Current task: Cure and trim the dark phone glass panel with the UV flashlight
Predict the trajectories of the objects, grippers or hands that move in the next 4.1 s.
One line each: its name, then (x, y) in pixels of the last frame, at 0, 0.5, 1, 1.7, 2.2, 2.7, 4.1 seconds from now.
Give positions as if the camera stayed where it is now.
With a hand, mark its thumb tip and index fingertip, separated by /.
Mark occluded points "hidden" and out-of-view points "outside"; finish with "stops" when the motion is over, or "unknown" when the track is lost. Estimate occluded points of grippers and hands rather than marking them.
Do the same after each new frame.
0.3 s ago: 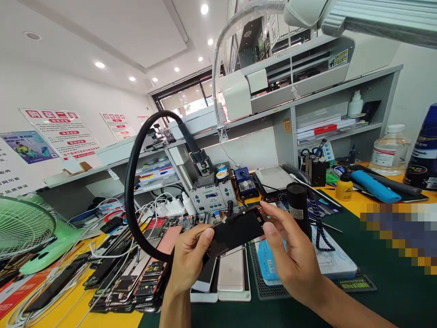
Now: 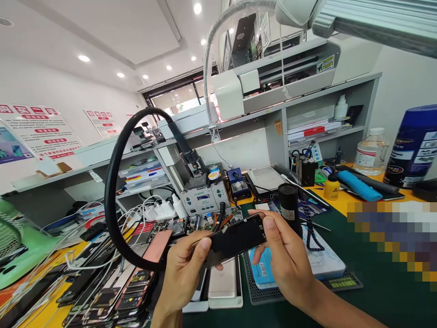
dark phone glass panel: (234, 241) (237, 238) (236, 245) (237, 247) (232, 246) (232, 247) (233, 250)
left hand: (206, 241)/(217, 237) (215, 230)/(223, 231) (219, 232)/(226, 238) (220, 229)/(222, 244) (219, 236)/(226, 241) (221, 238)/(228, 241) (220, 227)/(218, 244)
right hand: (267, 221)/(249, 213) (268, 220)/(255, 225) (267, 218)/(254, 222) (267, 215)/(265, 237) (261, 222)/(254, 227) (254, 228)/(249, 229) (248, 224)/(253, 241)

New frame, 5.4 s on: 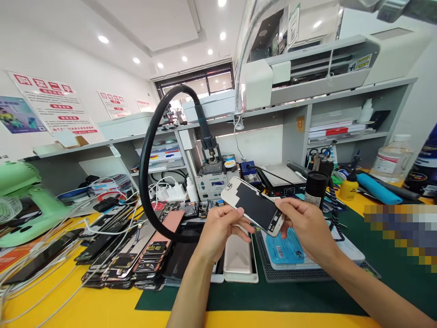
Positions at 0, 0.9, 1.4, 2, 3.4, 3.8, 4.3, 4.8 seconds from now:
dark phone glass panel: (253, 205) (252, 205) (252, 206) (248, 201) (250, 199) (248, 196) (245, 196) (243, 196)
left hand: (247, 207)/(244, 223) (245, 208)/(246, 223) (245, 207)/(245, 222) (242, 204)/(244, 219) (242, 205)/(245, 217) (241, 203)/(244, 216) (239, 202)/(240, 213) (239, 201)/(240, 213)
right hand: (274, 199)/(272, 211) (273, 200)/(270, 209) (272, 200)/(270, 210) (265, 209)/(264, 217) (255, 230)/(268, 244) (254, 230)/(268, 243) (262, 227)/(265, 235) (259, 227)/(262, 233)

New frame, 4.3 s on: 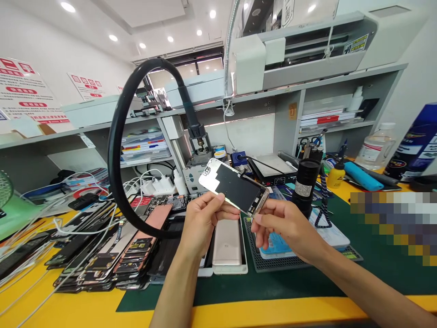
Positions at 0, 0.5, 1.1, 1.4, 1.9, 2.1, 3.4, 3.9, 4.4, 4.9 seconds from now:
left hand: (227, 194)/(229, 205) (227, 193)/(228, 206) (227, 194)/(228, 205) (226, 194)/(228, 205) (227, 193)/(229, 204) (226, 193)/(228, 204) (225, 198)/(225, 206) (247, 208)/(249, 222) (247, 215)/(247, 221) (245, 216)/(244, 222)
right hand: (251, 219)/(255, 228) (248, 220)/(251, 225) (251, 210)/(252, 226) (249, 199)/(255, 219) (251, 200)/(256, 221) (250, 199)/(255, 221) (257, 201)/(258, 221) (251, 198)/(254, 221) (250, 203)/(255, 223) (252, 202)/(254, 223)

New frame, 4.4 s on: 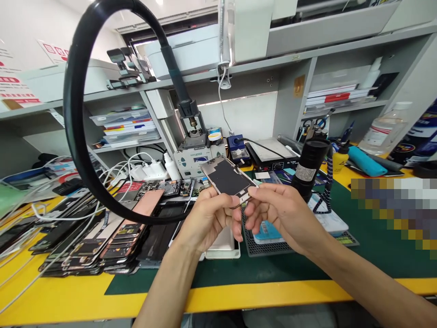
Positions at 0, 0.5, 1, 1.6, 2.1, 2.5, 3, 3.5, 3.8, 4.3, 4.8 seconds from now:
dark phone glass panel: (227, 179) (228, 179) (229, 181) (232, 183) (233, 183) (235, 184) (234, 182) (234, 182) (235, 181) (232, 180) (231, 180)
left hand: (241, 201)/(241, 208) (239, 202)/(237, 209) (238, 204)/(236, 212) (237, 204)/(233, 220) (236, 204)/(234, 222) (233, 202)/(230, 223) (235, 204)/(230, 220) (236, 204)/(229, 224) (235, 204)/(232, 219) (232, 202)/(237, 208) (227, 208)/(235, 207)
right hand: (245, 188)/(250, 210) (247, 187)/(248, 210) (247, 188)/(247, 211) (250, 191)/(248, 210) (251, 194)/(250, 212) (252, 186)/(247, 212) (253, 190)/(248, 213) (253, 192)/(248, 211) (253, 191)/(249, 212) (247, 195)/(250, 215) (246, 194)/(250, 213)

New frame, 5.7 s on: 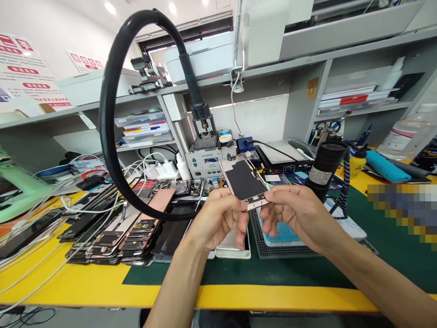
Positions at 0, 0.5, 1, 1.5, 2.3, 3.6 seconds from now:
dark phone glass panel: (244, 180) (244, 179) (243, 175) (236, 176) (235, 179) (225, 177)
black UV flashlight: (323, 172) (323, 172) (323, 172) (323, 172) (323, 172) (324, 184)
left hand: (246, 206)/(248, 211) (245, 214)/(247, 212) (236, 186)/(244, 195) (222, 171)/(230, 188) (221, 175)/(226, 188) (217, 176)/(216, 181)
right hand: (260, 194)/(263, 213) (262, 193)/(264, 213) (265, 190)/(264, 214) (259, 195)/(261, 219) (258, 193)/(260, 217) (325, 164)/(338, 155)

